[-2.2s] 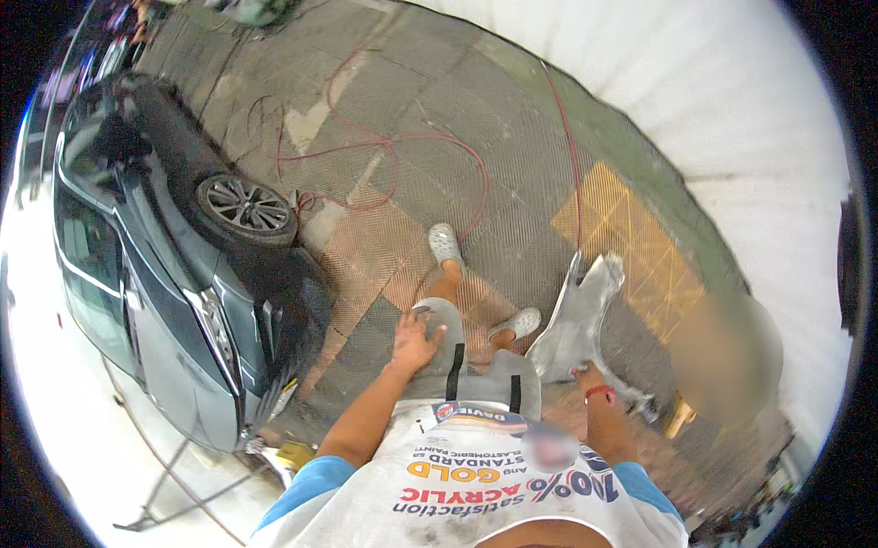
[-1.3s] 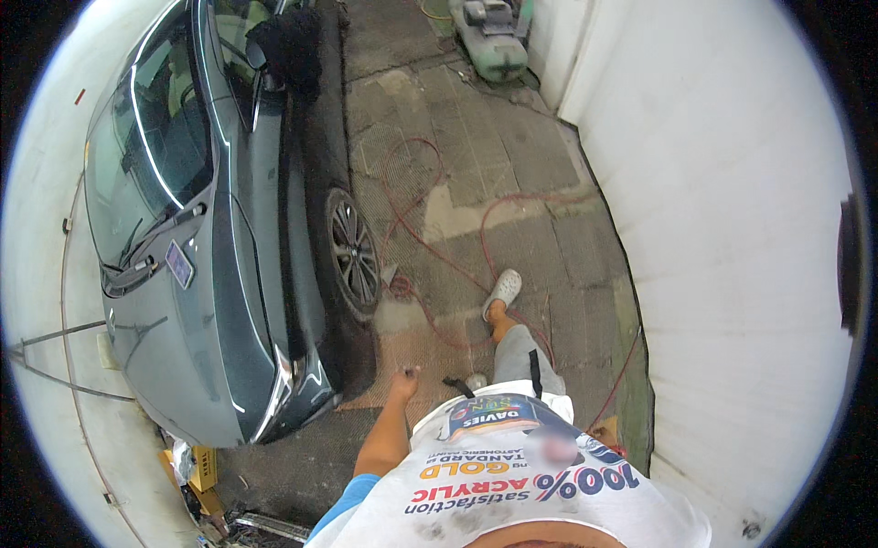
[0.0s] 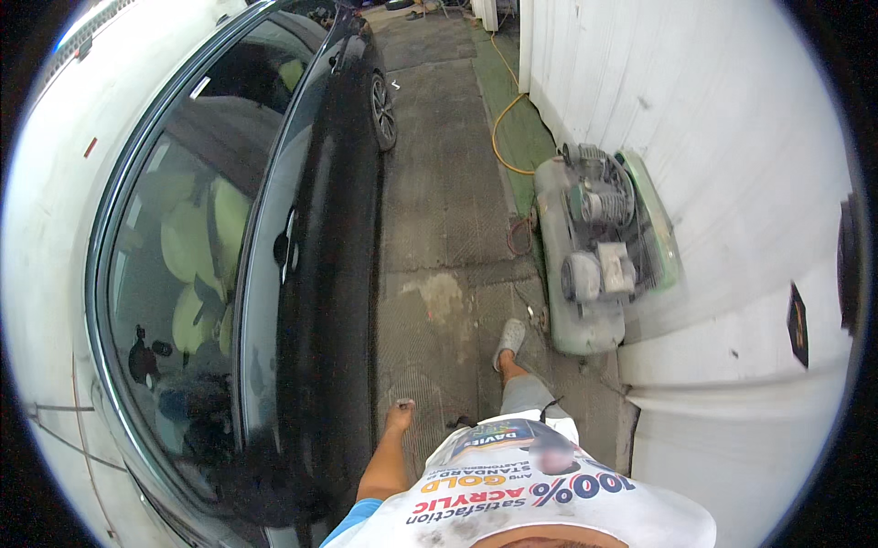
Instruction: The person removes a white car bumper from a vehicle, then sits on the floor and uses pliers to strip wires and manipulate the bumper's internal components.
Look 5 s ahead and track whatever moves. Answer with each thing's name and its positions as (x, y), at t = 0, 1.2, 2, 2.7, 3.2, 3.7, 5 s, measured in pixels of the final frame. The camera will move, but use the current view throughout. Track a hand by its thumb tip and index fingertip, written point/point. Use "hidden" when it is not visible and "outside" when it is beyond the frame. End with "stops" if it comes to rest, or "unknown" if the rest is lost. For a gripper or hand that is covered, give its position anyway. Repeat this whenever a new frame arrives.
left hand: (414, 406)/(406, 408) (379, 131)/(377, 137) (394, 76)/(392, 84) (379, 40)/(379, 44) (367, 37)/(366, 42) (358, 23)/(356, 27) (359, 2)/(358, 4)
right hand: (587, 454)/(596, 456) (521, 170)/(530, 180) (452, 40)/(458, 43) (436, 22)/(445, 24) (413, 12)/(419, 13) (415, 13)/(421, 14) outside

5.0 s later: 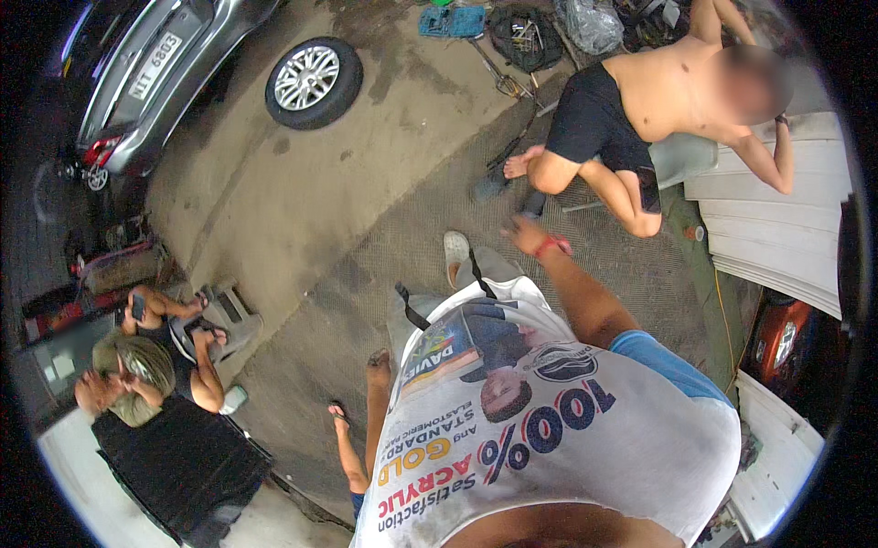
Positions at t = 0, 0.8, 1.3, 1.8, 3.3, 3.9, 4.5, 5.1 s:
yellow-handled pliers: hidden (512, 95) (512, 95) (509, 97) (513, 356) (524, 422) (621, 454) (675, 453)
small black plastic clips: hidden hidden hidden hidden (497, 319) (656, 363) hidden hidden
left hand: (384, 354)/(383, 357) (354, 115)/(354, 107) (461, 112)/(469, 112) (458, 87)/(467, 94) (487, 334)/(491, 328) (652, 375)/(650, 365) (679, 332)/(675, 318) (726, 365)/(724, 355)
right hand: (502, 234)/(509, 225) (463, 130)/(470, 135) (485, 102)/(496, 109) (501, 105)/(504, 115) (507, 330)/(498, 326) (513, 406)/(500, 405) (612, 444)/(601, 441) (668, 444)/(659, 445)

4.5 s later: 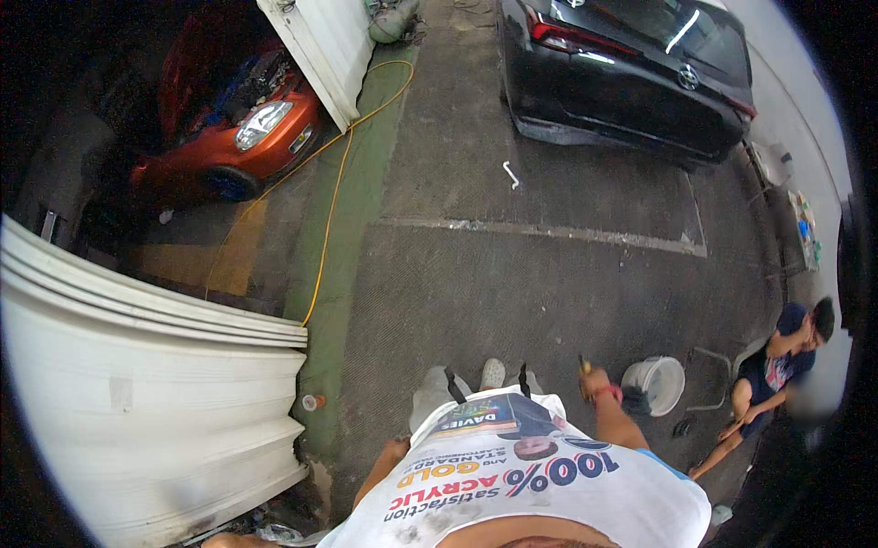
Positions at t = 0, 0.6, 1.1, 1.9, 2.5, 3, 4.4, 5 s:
yellow-handled pliers: (586, 367) (514, 206) (503, 138) (477, 27) outside outside outside outside
left hand: (406, 434)/(401, 440) (353, 238)/(350, 251) (369, 139)/(368, 150) (385, 41)/(382, 48) (402, 26)/(400, 31) outside/(407, 3) outside outside
right hand: (580, 373)/(584, 383) (513, 224)/(525, 234) (503, 154)/(512, 162) (477, 60)/(485, 66) (467, 0)/(472, 3) outside outside outside

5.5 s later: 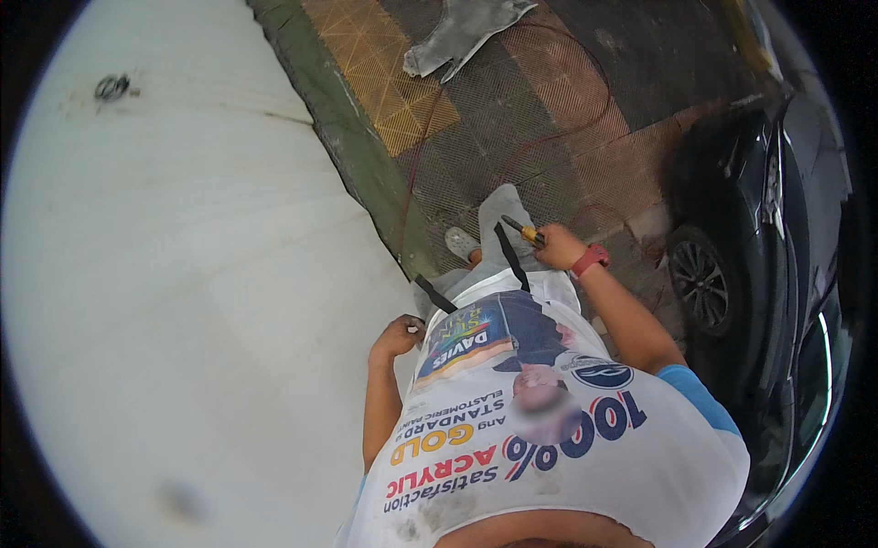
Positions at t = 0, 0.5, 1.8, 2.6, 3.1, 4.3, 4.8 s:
yellow-handled pliers: (530, 234) (461, 168) (467, 69) (461, 59) stops
small black plastic clips: (413, 326) (323, 217) (448, 60) (459, 37) (461, 42) (452, 40) (429, 42)
left hand: (424, 335)/(424, 333) (332, 227)/(333, 224) (452, 64)/(450, 58) (463, 34)/(457, 39) (466, 39)/(458, 41) (460, 38)/(450, 40) (439, 40)/(433, 43)
right hand: (536, 262)/(540, 252) (480, 184)/(471, 179) (457, 67)/(456, 72) (455, 63)/(461, 67) (458, 62)/(464, 64) stops

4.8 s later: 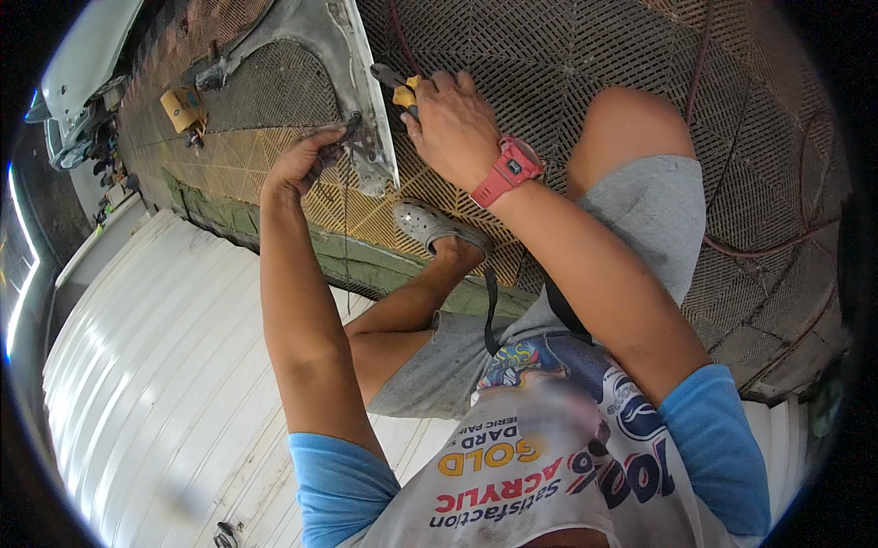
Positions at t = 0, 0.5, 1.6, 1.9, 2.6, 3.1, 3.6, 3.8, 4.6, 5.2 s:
white car fender panel: (313, 25) (313, 25) (313, 25) (313, 25) (313, 25) (313, 25) (313, 25) (313, 25) (352, 74) (286, 70)
yellow-handled pliers: (405, 92) (441, 120) (438, 114) (439, 110) (423, 100) (416, 100) (414, 114) (408, 124) (403, 122) (451, 34)
small black plastic clips: (338, 142) (371, 146) (386, 88) (392, 75) (383, 75) (380, 74) (370, 108) (357, 110) (385, 133) (281, 210)
left hand: (343, 123)/(348, 130) (381, 150)/(370, 135) (379, 98)/(367, 82) (385, 82)/(387, 68) (390, 82)/(385, 68) (384, 85)/(378, 69) (372, 114)/(366, 107) (374, 115)/(364, 104) (385, 125)/(377, 126) (285, 192)/(294, 188)
right hand: (412, 119)/(426, 93) (419, 133)/(431, 131) (431, 134)/(448, 128) (438, 133)/(449, 117) (426, 125)/(435, 104) (431, 117)/(439, 102) (429, 128)/(434, 113) (417, 142)/(428, 134) (426, 135)/(427, 127) (447, 54)/(441, 45)

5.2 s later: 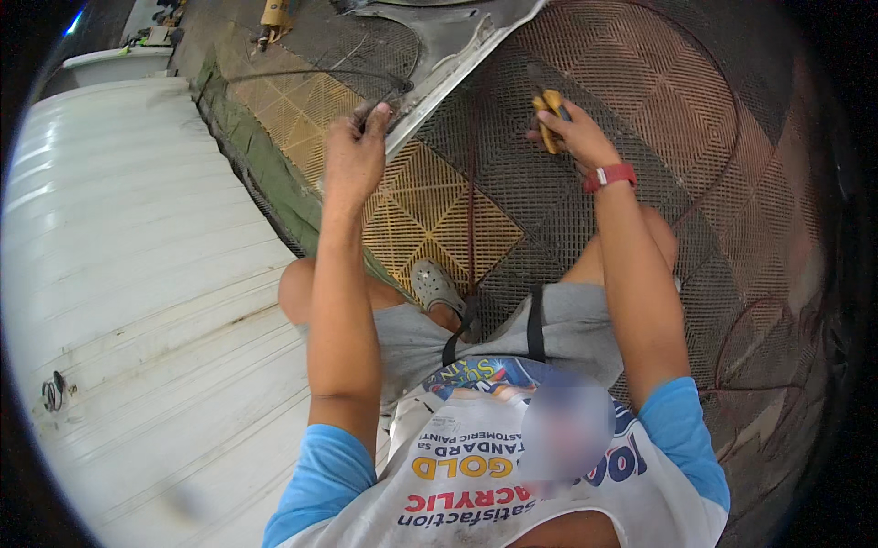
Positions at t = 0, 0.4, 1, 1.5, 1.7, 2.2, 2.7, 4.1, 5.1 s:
white car fender panel: (450, 41) (399, 53) (290, 81) (346, 26) (358, 6) outside (385, 6) outside outside
yellow-handled pliers: (547, 104) (551, 95) (441, 86) (459, 56) (472, 75) (670, 23) outside (575, 40) (586, 42)
small black plastic clips: (364, 119) (290, 86) hidden hidden hidden hidden hidden hidden hidden
left hand: (385, 108)/(382, 114) (305, 81)/(297, 82) (202, 28)/outside outside outside outside outside outside outside
right hand: (538, 113)/(534, 106) (539, 100)/(541, 92) (405, 127)/(424, 60) (390, 84)/(456, 29) (412, 97)/(473, 48) (573, 1)/outside unknown

